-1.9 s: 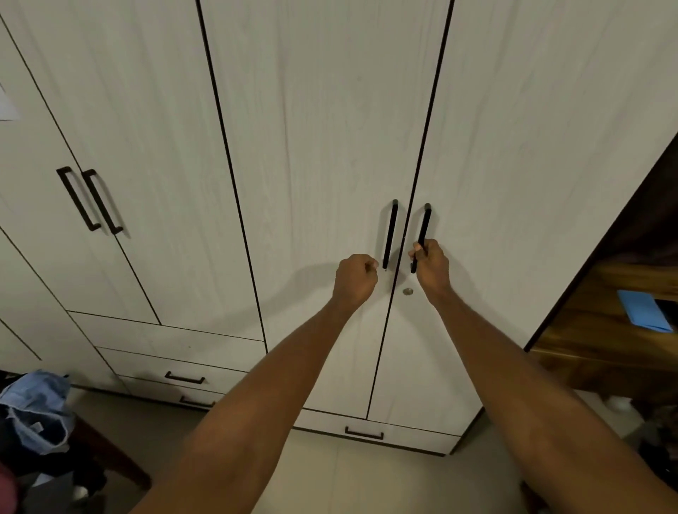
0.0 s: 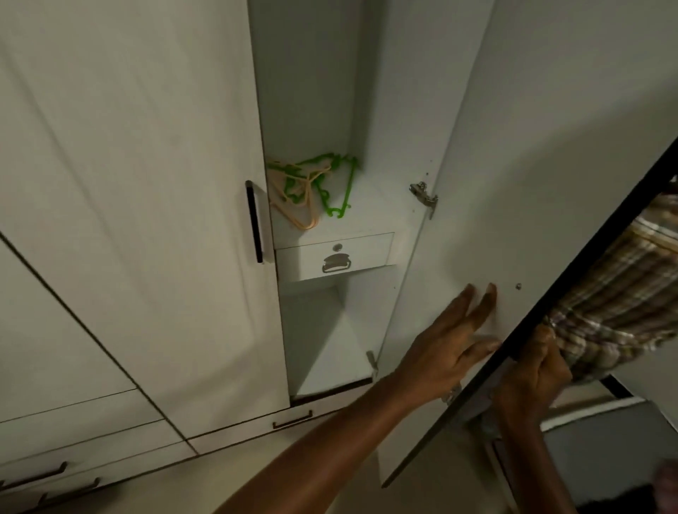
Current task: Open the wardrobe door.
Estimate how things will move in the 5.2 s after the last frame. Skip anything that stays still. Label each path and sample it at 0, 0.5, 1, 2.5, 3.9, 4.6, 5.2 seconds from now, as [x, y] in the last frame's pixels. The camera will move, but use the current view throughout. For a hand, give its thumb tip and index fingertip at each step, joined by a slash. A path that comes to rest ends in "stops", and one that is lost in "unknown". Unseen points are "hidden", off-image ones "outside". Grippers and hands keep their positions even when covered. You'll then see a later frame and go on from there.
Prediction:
light wood wardrobe door with keyhole: [519, 212] [564, 214] [573, 229] [568, 223] [466, 294] stops
light wood wardrobe door: [159, 212] [159, 212] [159, 212] [159, 212] [135, 175] [141, 222] [5, 326]
left hand: [498, 338]/[492, 286] [484, 324]/[538, 282] [485, 330]/[535, 281] [483, 308]/[509, 254] [252, 219]/[251, 222] [245, 261]/[252, 274] [116, 391]/[136, 419]

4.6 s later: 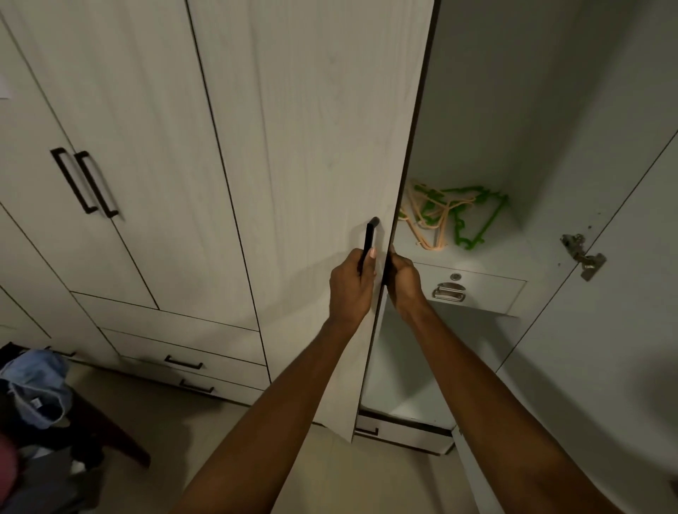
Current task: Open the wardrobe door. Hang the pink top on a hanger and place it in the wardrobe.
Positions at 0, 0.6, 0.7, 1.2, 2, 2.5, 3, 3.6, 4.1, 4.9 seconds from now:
light wood wardrobe door: [312, 201] [270, 220] [244, 227] [182, 213] [184, 216] [191, 210] [207, 359] stops
left hand: [370, 253]/[372, 267] [263, 305]/[266, 330] [219, 315]/[231, 338] [65, 306]/[102, 297] [52, 312]/[78, 297] [33, 330]/[65, 319] outside outside outside outside
right hand: [387, 253]/[370, 259] [292, 302]/[270, 310] [248, 312]/[230, 317] [82, 329]/[123, 283] [82, 318]/[107, 276] [83, 329]/[111, 288] [21, 460]/[35, 406] outside outside outside

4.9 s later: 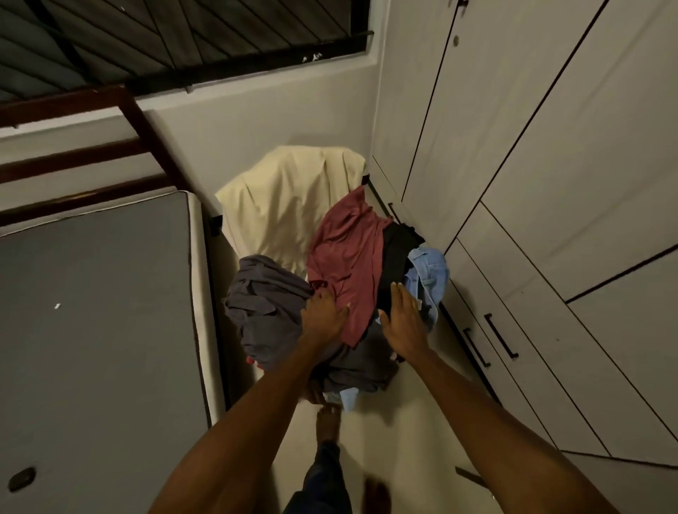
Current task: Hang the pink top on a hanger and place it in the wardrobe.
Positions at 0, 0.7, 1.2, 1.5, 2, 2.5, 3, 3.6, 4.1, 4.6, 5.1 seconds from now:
pink tank top: [347, 263] [349, 266] [349, 275] [345, 277] [369, 245] [398, 278] [439, 444] outside outside outside outside
left hand: [347, 305]/[326, 297] [341, 224]/[325, 214] [351, 223]/[349, 221] [351, 228]/[347, 224] [371, 206]/[372, 215] [368, 251]/[372, 251] [442, 422]/[431, 411] [466, 496]/[466, 502] outside outside outside
right hand: [382, 310]/[396, 287] [371, 254]/[375, 248] [363, 252]/[377, 250] [367, 242]/[363, 240] [400, 226]/[401, 220] [452, 250]/[440, 242] [567, 436]/[569, 425] outside outside unknown

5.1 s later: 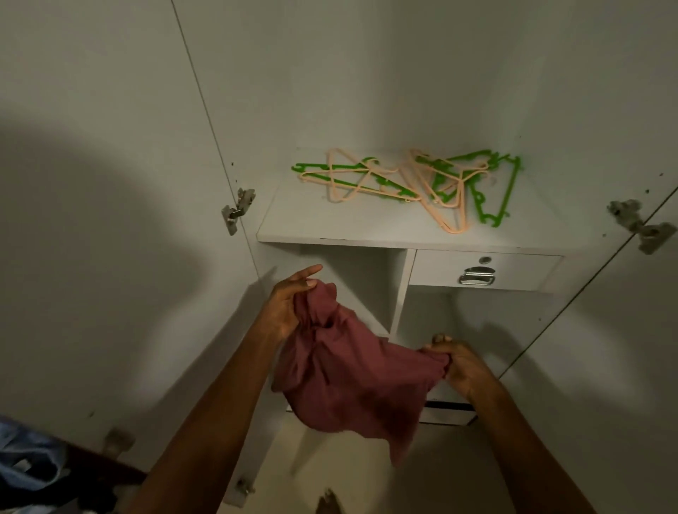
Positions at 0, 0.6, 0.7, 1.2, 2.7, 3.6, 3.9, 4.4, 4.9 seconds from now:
pink tank top: [355, 376] [358, 341] [357, 333] [374, 337] [397, 321] [366, 288] [370, 283] [369, 288] [376, 242]
left hand: [318, 289]/[324, 274] [335, 255]/[349, 235] [336, 248]/[352, 228] [321, 266]/[312, 263] [422, 207]/[425, 217] [338, 168]/[339, 166] [322, 172]/[325, 165] [318, 192]/[323, 206] [322, 123]/[327, 130]
right hand: [427, 354]/[438, 347] [401, 344]/[403, 354] [398, 349]/[398, 353] [443, 283]/[433, 282] [405, 278]/[404, 265] [424, 299]/[423, 301] [447, 237]/[451, 233] [432, 202]/[436, 195] [457, 155]/[459, 138]

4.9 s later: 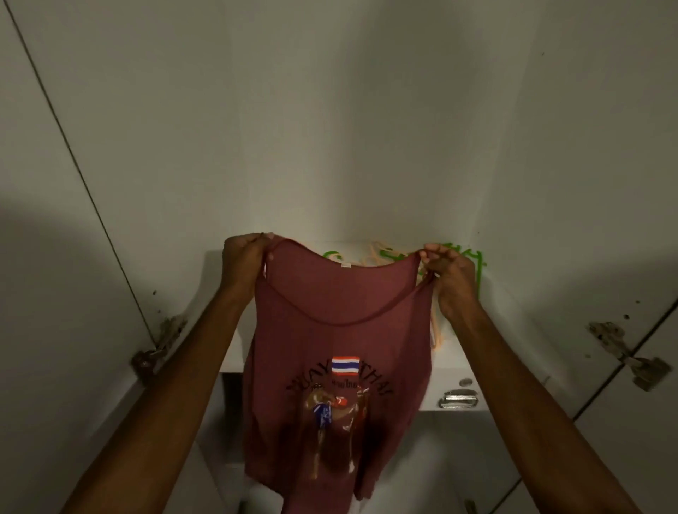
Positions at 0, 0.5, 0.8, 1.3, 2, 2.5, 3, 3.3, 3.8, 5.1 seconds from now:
green plastic hanger: [472, 265] [472, 265] [472, 265] [463, 282] [489, 238] [457, 215] [370, 215] [354, 211] [360, 215] [352, 230]
left hand: [273, 238]/[278, 247] [308, 298]/[281, 262] [312, 300]/[288, 263] [313, 299]/[287, 267] [307, 297]/[293, 273] [300, 292]/[285, 273] [307, 281]/[302, 278] [317, 292]/[311, 291] [326, 293]/[317, 281] [295, 273]/[296, 271]
right hand: [423, 269]/[424, 252] [395, 288]/[390, 271] [421, 278]/[421, 272] [472, 302]/[478, 301] [504, 256]/[508, 254] [470, 245]/[463, 242] [366, 259]/[367, 255] [349, 255]/[351, 250] [344, 269]/[344, 260] [421, 225]/[417, 219]

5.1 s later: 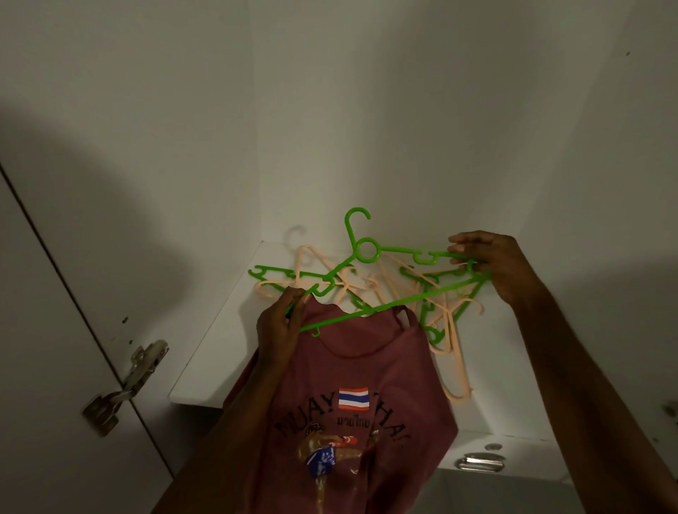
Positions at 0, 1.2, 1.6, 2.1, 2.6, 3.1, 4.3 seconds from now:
pink tank top: [344, 413] [344, 413] [342, 414] [343, 417] [340, 414] [338, 415] [353, 424]
green plastic hanger: [381, 278] [311, 271] [306, 285] [314, 289] [335, 290] [336, 285] [387, 284]
left hand: [303, 296]/[303, 292] [300, 289]/[302, 286] [296, 302]/[297, 299] [306, 308]/[308, 306] [328, 311]/[333, 312] [332, 308]/[336, 306] [308, 319]/[301, 320]
right hand: [457, 253]/[452, 243] [385, 298]/[378, 297] [406, 318]/[415, 326] [409, 302]/[413, 307] [395, 290]/[397, 295] [397, 287]/[396, 288] [433, 280]/[438, 289]

